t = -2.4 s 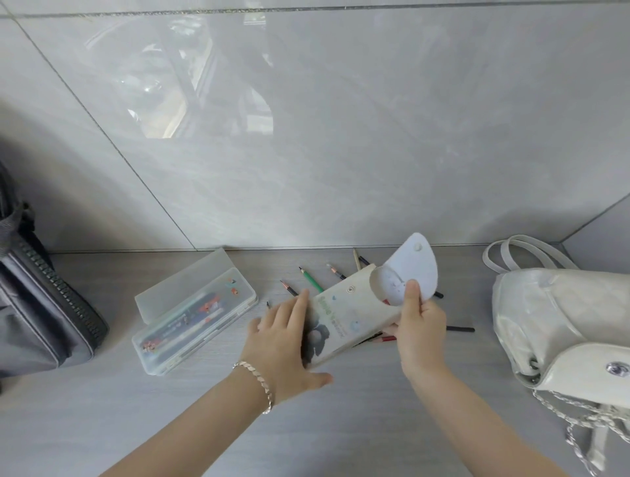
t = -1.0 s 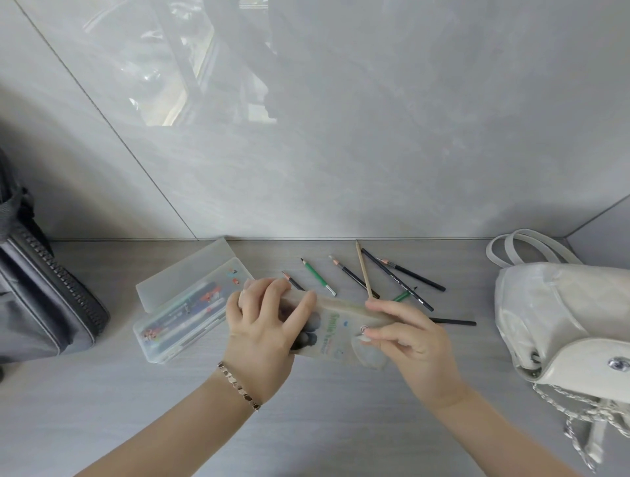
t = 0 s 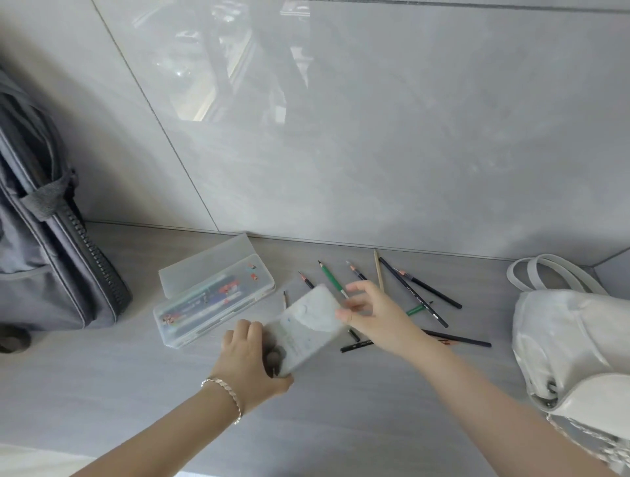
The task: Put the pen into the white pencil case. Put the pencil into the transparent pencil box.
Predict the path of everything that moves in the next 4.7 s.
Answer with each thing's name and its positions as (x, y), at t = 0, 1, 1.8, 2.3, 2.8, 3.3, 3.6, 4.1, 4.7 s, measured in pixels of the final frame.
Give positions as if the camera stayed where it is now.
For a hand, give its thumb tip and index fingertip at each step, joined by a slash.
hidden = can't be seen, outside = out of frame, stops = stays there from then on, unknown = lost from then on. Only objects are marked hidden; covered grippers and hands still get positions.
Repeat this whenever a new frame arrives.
white printed pencil case: (290, 339) (224, 341) stops
frosted transparent pencil box: (205, 264) (211, 257) (337, 303) (360, 331) (325, 309) (320, 320) (312, 318) (331, 311) (329, 302)
long black pencil: (456, 338) (456, 338) (456, 338) (456, 338) (456, 338) (457, 352) (417, 318) (357, 327) (317, 306)
red pencil: (443, 342) (443, 342) (443, 342) (443, 342) (443, 342) (421, 337) (411, 297) (340, 276) (351, 268)
left hand: (294, 374)/(267, 338) (205, 278)/(204, 252) (356, 306)/(354, 313) (358, 326)/(357, 341) (306, 293)/(315, 289) (299, 304)/(304, 312) (301, 303)/(298, 303) (336, 301)/(305, 284) (330, 289)/(303, 281)
right hand: (331, 312)/(339, 288) (339, 303)/(332, 303) (355, 259)/(335, 264) (387, 288)/(348, 292) (416, 321)/(409, 307) (456, 405)/(440, 369) (404, 316)/(398, 309) (338, 288)/(329, 301) (328, 293)/(322, 274)

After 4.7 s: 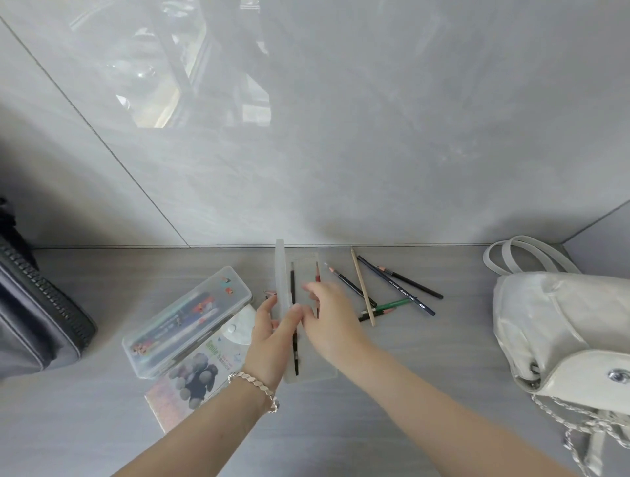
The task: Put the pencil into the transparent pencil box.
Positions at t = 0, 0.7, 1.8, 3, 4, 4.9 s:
frosted transparent pencil box: (305, 317) (290, 295) (259, 303) (283, 309) (241, 296) (289, 318)
long black pencil: (294, 320) (279, 300) hidden (271, 313) (224, 295) hidden
red pencil: (318, 290) (277, 272) (239, 278) (258, 289) (220, 283) (281, 308)
natural wood pencil: (363, 286) (342, 271) (270, 300) (291, 261) (252, 290) (304, 317)
black pencil: (350, 285) (343, 281) (264, 324) (293, 309) (250, 300) (294, 321)
green pencil with white end: (313, 284) (313, 284) (307, 278) (290, 297) (255, 294) (299, 316)
black pencil: (333, 316) (333, 316) (333, 316) (290, 332) (240, 311) (287, 334)
black pencil with white lettering: (369, 316) (369, 316) (369, 316) (369, 316) (369, 316) (372, 350)
left hand: (308, 299)/(280, 292) (282, 285)/(266, 277) (264, 289)/(240, 289) (286, 297)/(273, 295) (230, 284)/(214, 282) (285, 303)/(266, 298)
right hand: (307, 302)/(299, 282) (351, 285)/(354, 279) (317, 278)/(308, 274) (280, 302)/(289, 272) (278, 303)/(276, 314) (381, 332)/(386, 320)

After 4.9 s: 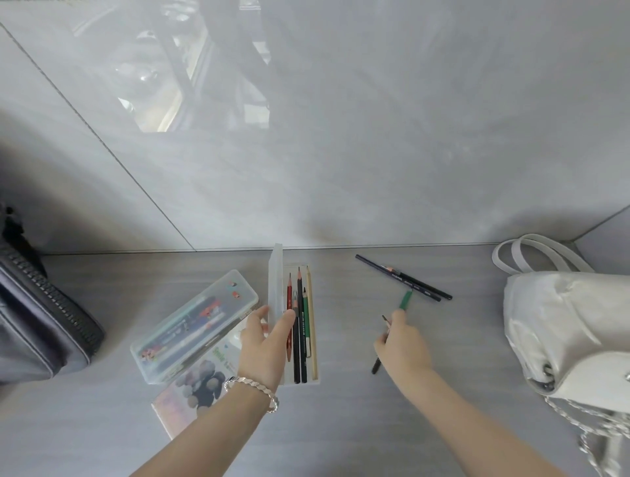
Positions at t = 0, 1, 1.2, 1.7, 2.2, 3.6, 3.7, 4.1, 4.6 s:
frosted transparent pencil box: (296, 323) (318, 311) (314, 297) (317, 294) (319, 292) (322, 317) (320, 317) (331, 317) (330, 317)
red pencil: (289, 315) (310, 298) (307, 291) (310, 289) (311, 288) (322, 290) hidden hidden hidden
natural wood pencil: (312, 323) (335, 311) (331, 301) (332, 299) (334, 298) (344, 277) (343, 276) hidden hidden
black pencil: (301, 325) (323, 313) (320, 302) (321, 301) (323, 301) hidden hidden hidden hidden
green pencil with white end: (306, 320) (321, 304) (324, 300) (326, 297) (328, 295) hidden hidden hidden hidden
black pencil with white lettering: (382, 354) (329, 326) hidden hidden hidden hidden hidden hidden hidden
green pencil with white end: (403, 307) (358, 262) (350, 257) (360, 271) (402, 255) (329, 294) hidden hidden hidden
navy blue pencil: (398, 277) (398, 277) (398, 277) (398, 277) (398, 277) (328, 289) (322, 294) (329, 299) (329, 302)
black pencil with copper band: (420, 283) (420, 283) (420, 283) (420, 283) (407, 277) (337, 323) hidden hidden hidden
left hand: (292, 308)/(273, 303) (311, 296)/(293, 291) (306, 288)/(289, 282) (311, 280)/(291, 277) (309, 281)/(291, 275) (313, 306)/(313, 307) (315, 305)/(314, 307) (332, 303)/(316, 292) (327, 301)/(312, 292)
right hand: (389, 334)/(393, 322) (339, 289)/(331, 276) (363, 267)/(353, 260) (357, 284)/(348, 283) (405, 262)/(408, 265) (321, 301)/(323, 273) (313, 312)/(323, 283) (322, 269)/(330, 246) (315, 305)/(325, 303)

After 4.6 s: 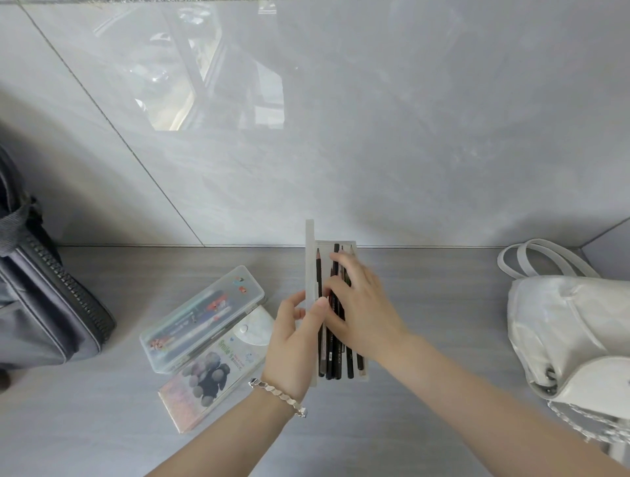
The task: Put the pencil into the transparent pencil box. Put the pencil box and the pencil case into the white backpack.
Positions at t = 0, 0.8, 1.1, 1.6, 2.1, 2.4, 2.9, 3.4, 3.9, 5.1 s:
frosted transparent pencil box: (335, 310) (326, 300) (316, 283) (304, 273) (317, 308) (319, 312) (227, 332) (229, 342) stops
white quilted backpack: (574, 341) (574, 341) (574, 341) (574, 341) (574, 341) (574, 341) (574, 341) (574, 341) (577, 341) (363, 318)
long black pencil: (320, 313) (312, 303) (302, 287) (298, 277) hidden hidden hidden hidden hidden hidden
natural wood pencil: hidden hidden (336, 275) (324, 246) hidden hidden hidden hidden hidden hidden
navy blue pencil: (335, 295) (323, 293) (311, 275) (304, 263) hidden hidden hidden hidden hidden hidden
left hand: (332, 295)/(317, 288) (319, 286)/(309, 281) (306, 275)/(294, 267) (305, 272)/(292, 263) (342, 331)/(296, 279) (332, 342)/(305, 285) (238, 354)/(217, 308) (440, 334)/(436, 312) (478, 346)/(474, 338) (356, 325)/(336, 345)
right hand: (320, 301)/(329, 300) (322, 301)/(329, 270) (380, 288)/(387, 280) (334, 294)/(338, 279) (335, 310)/(315, 333) (323, 321)/(323, 339) (322, 341)/(320, 351) (523, 335)/(511, 322) (629, 397)/(629, 370) (371, 349)/(383, 352)

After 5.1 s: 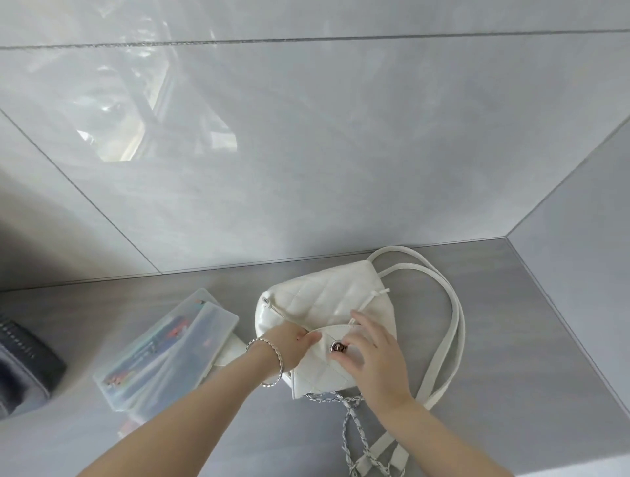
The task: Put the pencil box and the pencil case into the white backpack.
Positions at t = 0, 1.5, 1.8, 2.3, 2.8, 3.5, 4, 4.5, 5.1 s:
clear box of colorful pens: (153, 349) (153, 349) (153, 349) (153, 349) (153, 349) (153, 349) (153, 349) (165, 345) (219, 266)
white quilted backpack: (327, 325) (329, 328) (328, 328) (351, 331) (330, 329) (328, 317) (325, 342) (324, 338) (320, 339)
left hand: (317, 330)/(299, 352) (319, 379)/(312, 332) (304, 419)/(308, 350) (323, 326)/(321, 315) (299, 330)/(292, 327) (274, 219)/(259, 229) (225, 286)/(224, 294) (181, 361)/(180, 307) (255, 261)/(208, 199)
right hand: (332, 350)/(344, 351) (326, 362)/(346, 359) (321, 362)/(335, 354) (340, 230)/(347, 239) (301, 351)/(302, 328) (377, 393)/(359, 382) (305, 264)/(298, 248) (306, 263)/(299, 253) (268, 251)/(276, 257)

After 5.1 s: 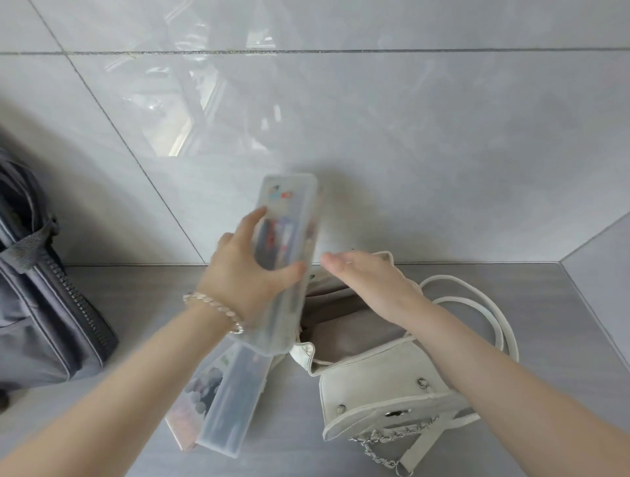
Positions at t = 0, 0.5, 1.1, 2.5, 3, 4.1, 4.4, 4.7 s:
white printed pencil case: (205, 391) (205, 391) (205, 391) (205, 391) (205, 391) (205, 391) (205, 391) (234, 374)
frosted transparent pencil box: (238, 393) (238, 393) (238, 393) (287, 296) (408, 277) (378, 303) (347, 308) (347, 308)
clear box of colorful pens: (279, 264) (361, 276) (340, 307) (346, 335) stops
white quilted backpack: (366, 346) (375, 343) (369, 336) (386, 362) (386, 356) (376, 359) (375, 359) (373, 351)
left hand: (310, 263)/(270, 199) (313, 320)/(319, 310) (277, 311)/(306, 277) (308, 280)/(256, 225) (334, 327)/(321, 336) (303, 337)/(327, 287) (283, 322)/(287, 311) (251, 381)/(237, 324)
right hand: (323, 254)/(325, 261) (360, 304)/(366, 275) (357, 319)/(364, 295) (319, 285)/(311, 300) (393, 272)/(384, 252) (344, 323)/(336, 314) (356, 316)/(337, 302) (380, 302)/(363, 289)

